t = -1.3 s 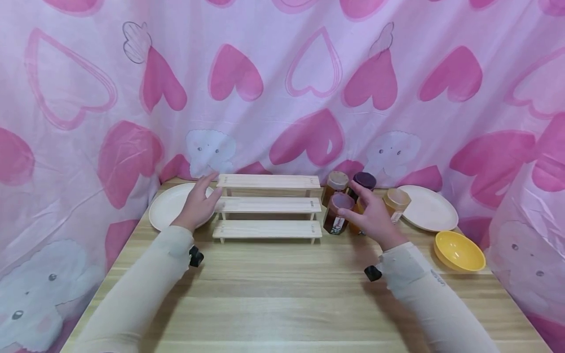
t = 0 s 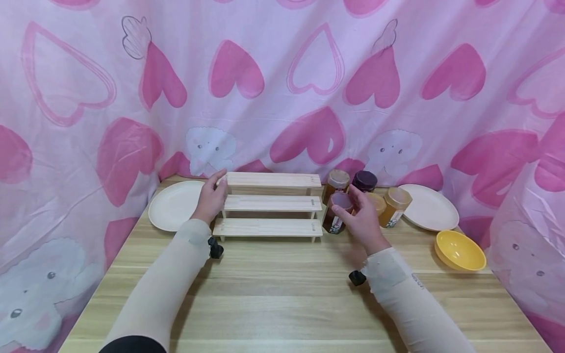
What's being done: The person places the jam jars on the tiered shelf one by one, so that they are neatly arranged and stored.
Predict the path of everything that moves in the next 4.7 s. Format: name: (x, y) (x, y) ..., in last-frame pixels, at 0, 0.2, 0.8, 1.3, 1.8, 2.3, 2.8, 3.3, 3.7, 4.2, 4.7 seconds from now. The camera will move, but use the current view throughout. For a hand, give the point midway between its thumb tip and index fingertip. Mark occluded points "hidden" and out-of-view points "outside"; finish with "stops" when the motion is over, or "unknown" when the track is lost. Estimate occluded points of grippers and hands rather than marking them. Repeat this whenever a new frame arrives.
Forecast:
red jam jar: (336, 213) (336, 213) (336, 213) (336, 213) (336, 213) (338, 211) (339, 202) (325, 193) (313, 186) (294, 176) (270, 166)
right hand: (344, 196) (343, 197) (343, 198) (340, 200) (339, 201) (341, 199) (343, 187) (329, 177) (317, 169) (295, 159) (270, 148)

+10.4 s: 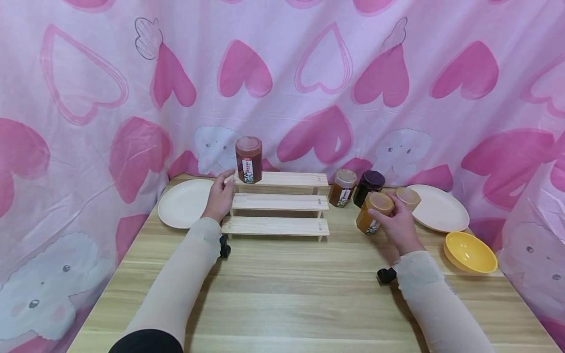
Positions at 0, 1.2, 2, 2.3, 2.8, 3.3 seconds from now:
orange jam jar: (373, 213) (363, 200) (329, 181) (319, 174) (307, 165) (303, 161)
right hand: (380, 201) (368, 184) (330, 164) (320, 156) (307, 147) (303, 144)

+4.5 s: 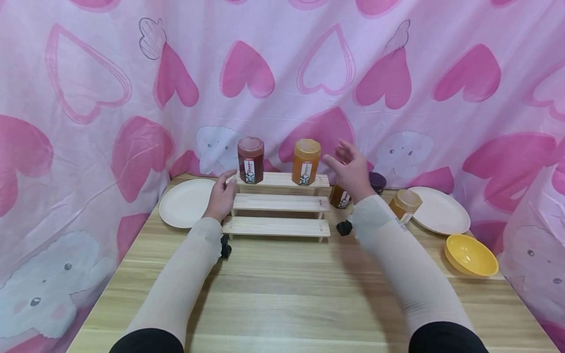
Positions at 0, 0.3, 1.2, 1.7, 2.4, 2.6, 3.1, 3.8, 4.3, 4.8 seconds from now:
yellow jam jar: (403, 208) (403, 208) (403, 208) (403, 208) (401, 209) (400, 210) (396, 209) (368, 204) (339, 200) (311, 196)
right hand: (334, 146) (369, 152) (424, 177) (417, 190) (408, 198) (408, 198) (406, 195) (374, 188) (343, 184) (311, 181)

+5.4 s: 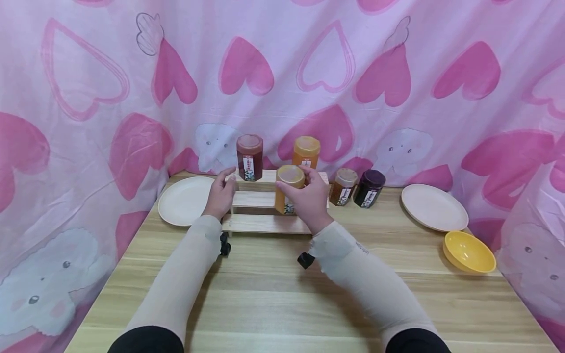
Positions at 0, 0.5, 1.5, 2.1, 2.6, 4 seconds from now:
right hand: (288, 173) (279, 171) (277, 172) (289, 169) (322, 148) (311, 146)

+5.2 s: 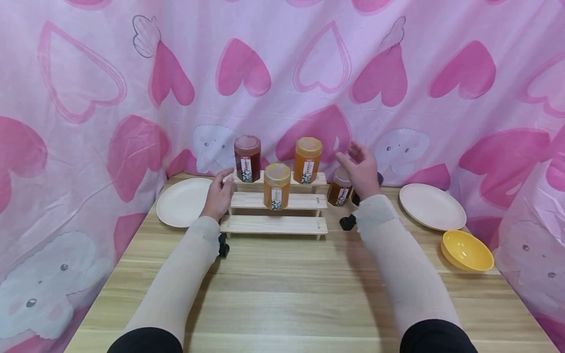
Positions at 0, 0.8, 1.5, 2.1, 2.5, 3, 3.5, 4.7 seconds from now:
dark purple jam jar: (367, 188) (367, 188) (368, 189) (367, 195) (365, 200) (349, 212) (318, 221) (259, 217)
right hand: (346, 146) (379, 169) (373, 177) (372, 181) (372, 186) (353, 199) (320, 208) (256, 204)

